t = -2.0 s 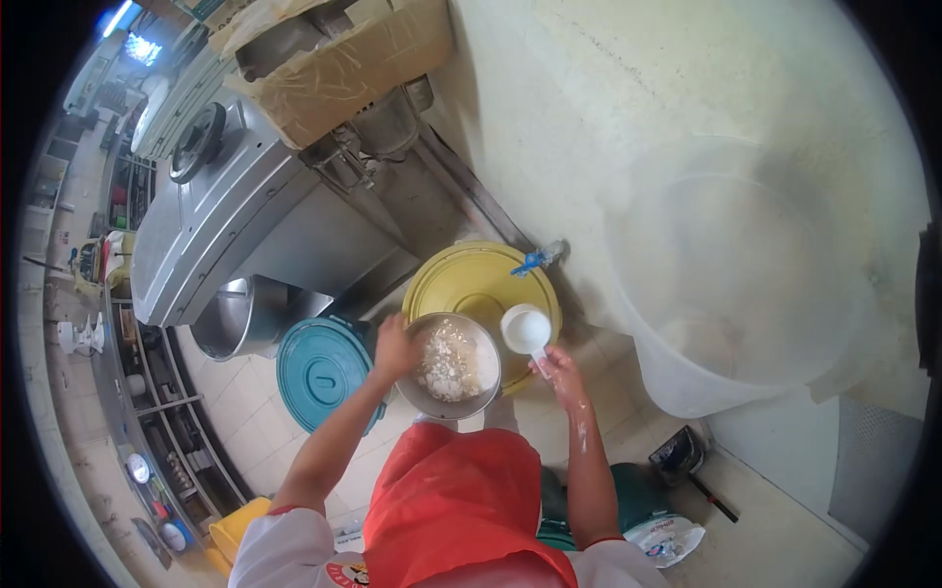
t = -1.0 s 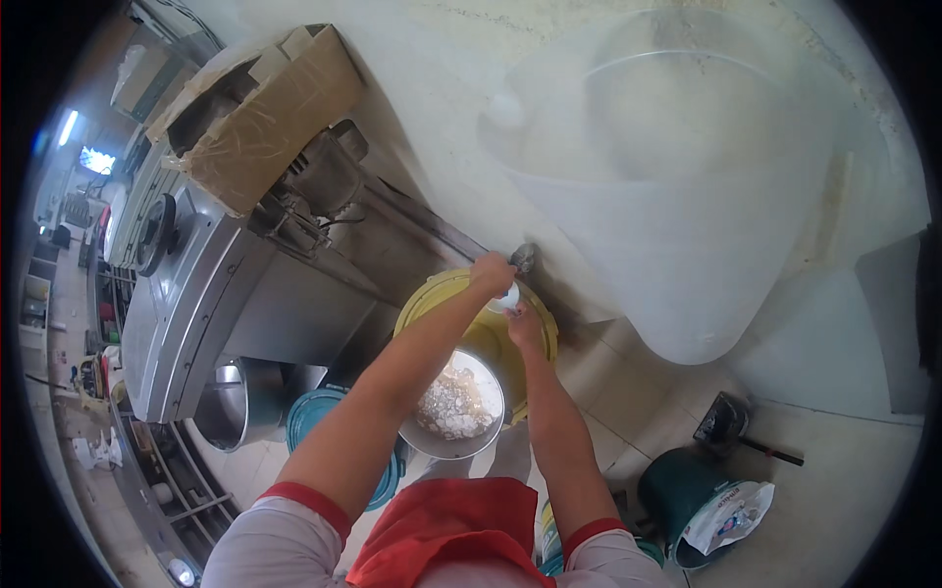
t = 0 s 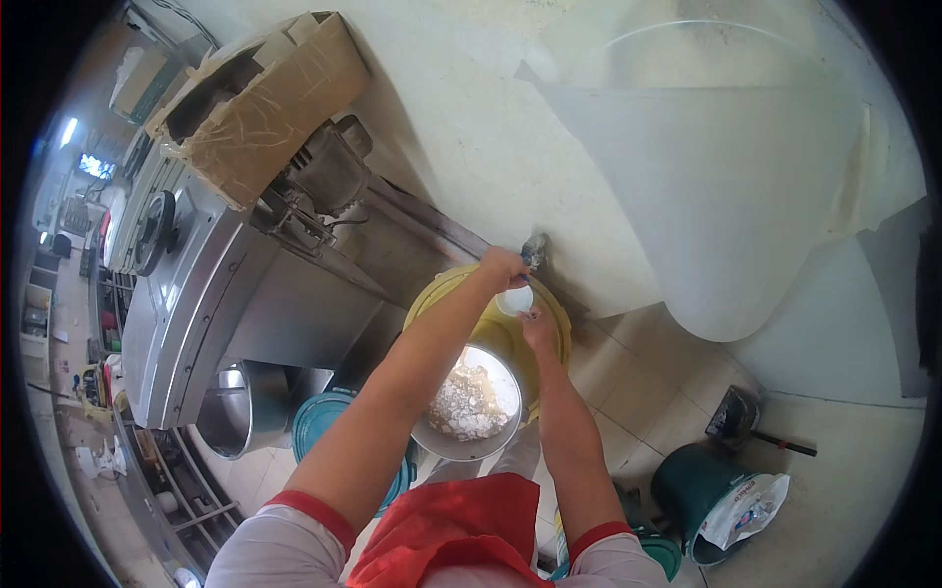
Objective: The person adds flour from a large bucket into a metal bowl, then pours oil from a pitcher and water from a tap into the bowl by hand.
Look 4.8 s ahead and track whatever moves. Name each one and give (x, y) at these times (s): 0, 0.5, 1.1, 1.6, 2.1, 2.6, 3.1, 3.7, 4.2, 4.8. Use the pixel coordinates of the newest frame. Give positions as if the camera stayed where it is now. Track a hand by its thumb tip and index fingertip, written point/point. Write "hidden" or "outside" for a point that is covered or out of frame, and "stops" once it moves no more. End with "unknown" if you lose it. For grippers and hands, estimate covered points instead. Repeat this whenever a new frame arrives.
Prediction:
white plastic measuring cup: (515, 300) (516, 297) (515, 298) (511, 296) (512, 296) (509, 298) (512, 297) (525, 308) (519, 353) (537, 323)
left hand: (532, 262)/(527, 267) (526, 267)/(528, 265) (523, 280)/(511, 278) (518, 281)/(506, 280) (513, 282)/(500, 279) (509, 284)/(499, 279) (486, 274)/(498, 264) (495, 279)/(503, 266) (515, 268)/(515, 262) (517, 268)/(509, 268)
right hand: (518, 313)/(526, 313) (517, 310)/(525, 310) (519, 310)/(527, 310) (515, 308)/(523, 311) (517, 309)/(524, 309) (514, 311)/(521, 311) (517, 312)/(524, 315) (532, 324)/(538, 326) (530, 381)/(534, 385) (542, 342)/(543, 344)

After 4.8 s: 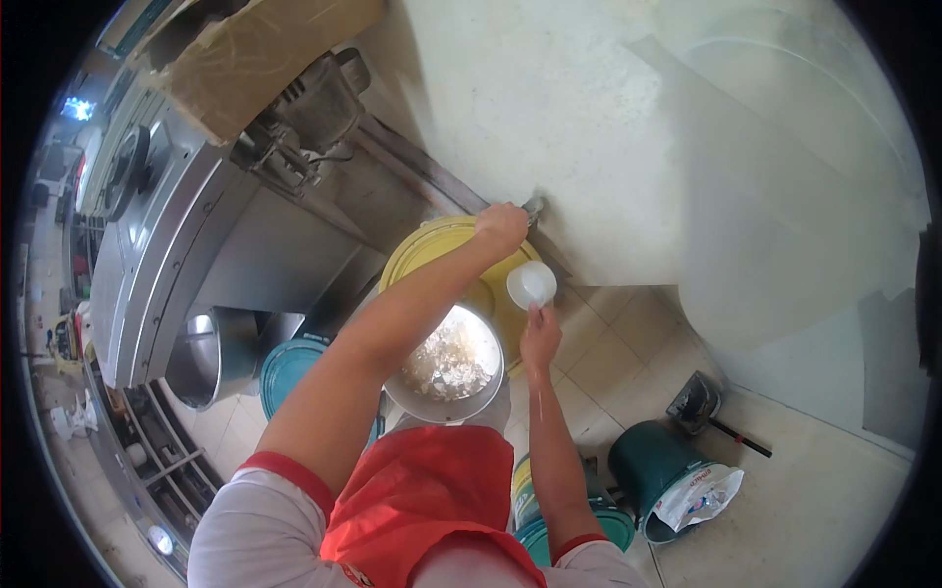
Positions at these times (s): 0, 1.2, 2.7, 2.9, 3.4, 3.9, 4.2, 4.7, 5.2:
white plastic measuring cup: (531, 287) (511, 254) stops
left hand: (520, 227)/(511, 226) (533, 219)/(529, 216) (522, 234)/(507, 232) (514, 236)/(501, 232) (509, 236)/(496, 233) (500, 241)/(490, 233) (499, 242)/(491, 232) (493, 245)/(493, 226) (484, 238)/(502, 222)
right hand: (534, 307)/(534, 308) (506, 261)/(503, 273) (512, 263)/(511, 273) (509, 264)/(509, 275) (510, 264)/(509, 271) (508, 264)/(508, 269) (508, 264)/(507, 274) stops

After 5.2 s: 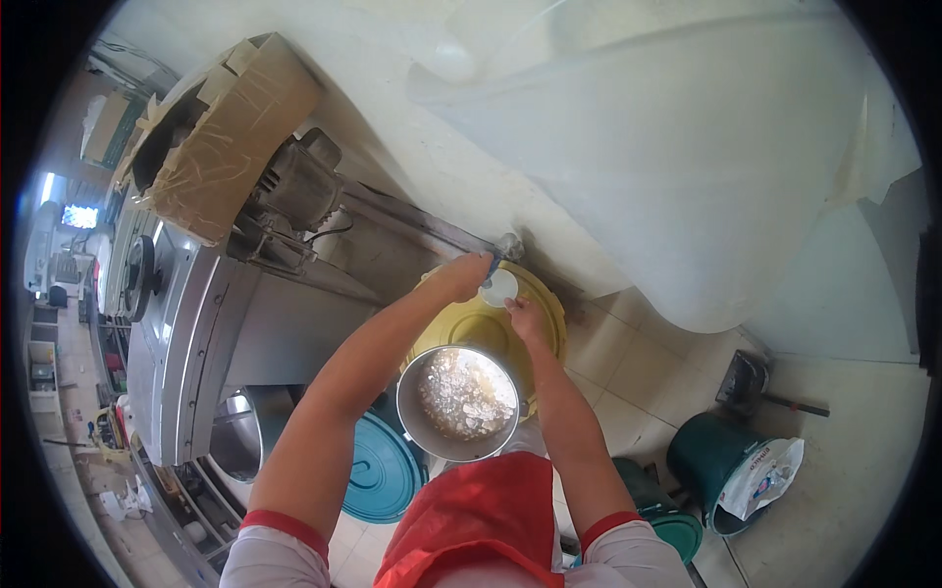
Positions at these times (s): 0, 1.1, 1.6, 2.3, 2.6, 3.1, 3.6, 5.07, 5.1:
white plastic measuring cup: (499, 288) (504, 329) (486, 380) (506, 280) (502, 282) (500, 290) stops
left hand: (469, 279)/(483, 259) (474, 268)/(482, 251) (479, 272)/(484, 253) (505, 254)/(504, 258) (495, 235)/(498, 242) (520, 263)/(514, 264) (514, 261)/(507, 265) (508, 269)/(501, 273) (507, 269)/(500, 274)
right hand: (506, 299)/(509, 311) (519, 345)/(530, 360) (515, 398)/(510, 387) (507, 292)/(510, 297) (503, 294)/(505, 298) (502, 302)/(508, 302) stops

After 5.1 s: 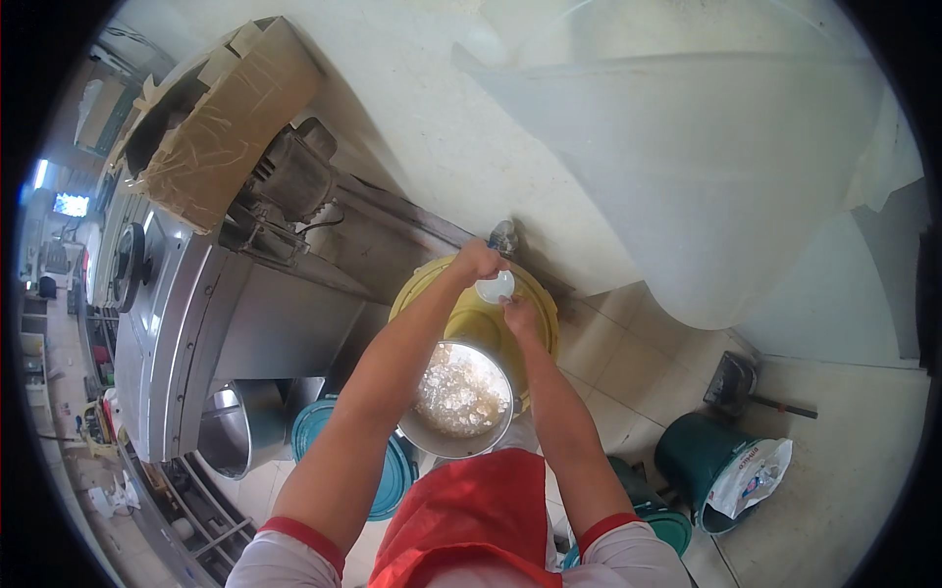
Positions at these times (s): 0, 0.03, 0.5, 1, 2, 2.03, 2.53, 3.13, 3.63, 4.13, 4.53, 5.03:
white plastic measuring cup: (496, 288) (496, 288) (498, 287) (495, 287) (501, 288) (501, 289) (504, 328) (523, 329) (495, 279) (504, 284) stops
left hand: (506, 265)/(499, 269) (505, 265)/(498, 269) (501, 274)/(491, 273) (490, 285)/(477, 266) (477, 279)/(483, 260) (476, 279)/(482, 260) (476, 274)/(483, 256) (499, 270)/(492, 261) (501, 260)/(500, 266) (528, 257)/(512, 264) (523, 257)/(493, 265) (520, 260)/(496, 267)
right hand: (501, 297)/(505, 303) (501, 297)/(505, 303) (503, 298)/(506, 303) (500, 300)/(504, 306) (507, 302)/(512, 311) (509, 302)/(513, 312) (518, 348)/(525, 361) (530, 362)/(530, 358) (499, 290)/(499, 299) (504, 291)/(505, 308) stops

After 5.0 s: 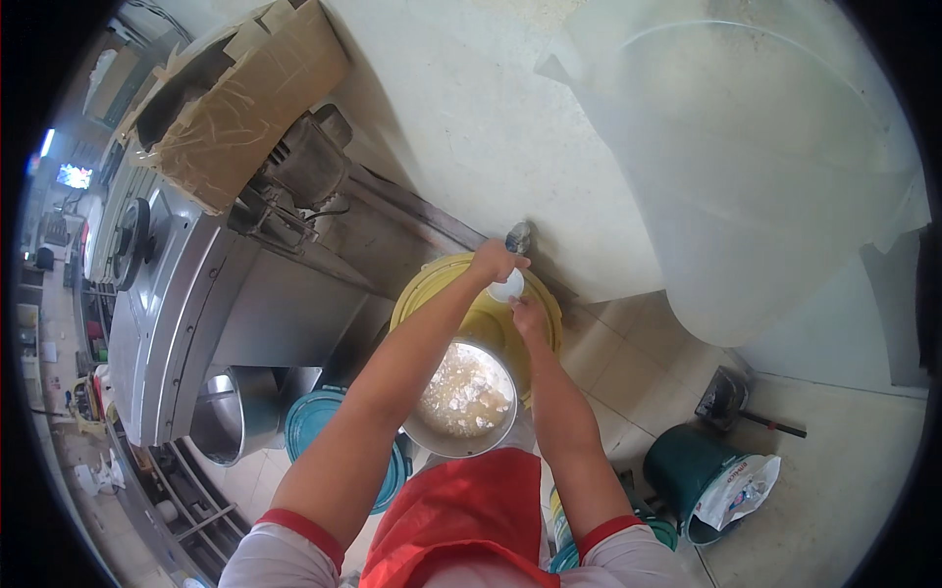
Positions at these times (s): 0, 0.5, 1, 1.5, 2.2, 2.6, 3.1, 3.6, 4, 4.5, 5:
white plastic measuring cup: (506, 287) (504, 287) (506, 288) (505, 288) (503, 290) (504, 290) (504, 289) (515, 309) (494, 357) (530, 301) (503, 287)
blue tap handle: (511, 244) (510, 245) (510, 244) (506, 245) (503, 250) (500, 252) (496, 257) (499, 251) (507, 250) hidden hidden
left hand: (529, 264)/(505, 269) (530, 266)/(504, 269) (528, 263)/(502, 268) (512, 271)/(523, 263) (518, 276)/(497, 271) (510, 286)/(491, 275) (476, 277)/(487, 259) (482, 274)/(489, 256) (490, 271)/(495, 256) (505, 266)/(503, 260) (510, 248)/(513, 252)
right hand: (511, 296)/(514, 309) (508, 298)/(511, 309) (510, 297)/(514, 307) (510, 297)/(513, 308) (508, 299)/(511, 308) (508, 299)/(512, 309) (511, 301)/(513, 313) (529, 325)/(536, 341) (515, 381)/(520, 380) (537, 315)/(540, 319) (507, 298)/(506, 311)

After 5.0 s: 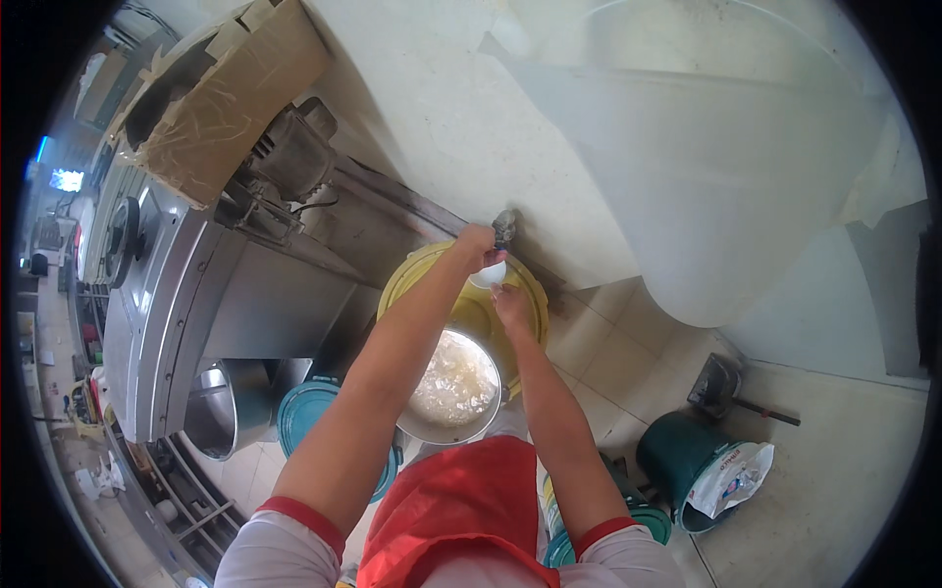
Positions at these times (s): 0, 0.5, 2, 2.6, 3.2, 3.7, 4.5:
blue tap handle: hidden hidden (487, 241) (482, 242) (483, 243) (484, 243) (505, 234)
left hand: (494, 234)/(498, 238) (507, 251)/(502, 253) (488, 273)/(476, 266) (466, 264)/(468, 243) (464, 261)/(471, 244) (468, 261)/(471, 246) (505, 245)/(498, 251)

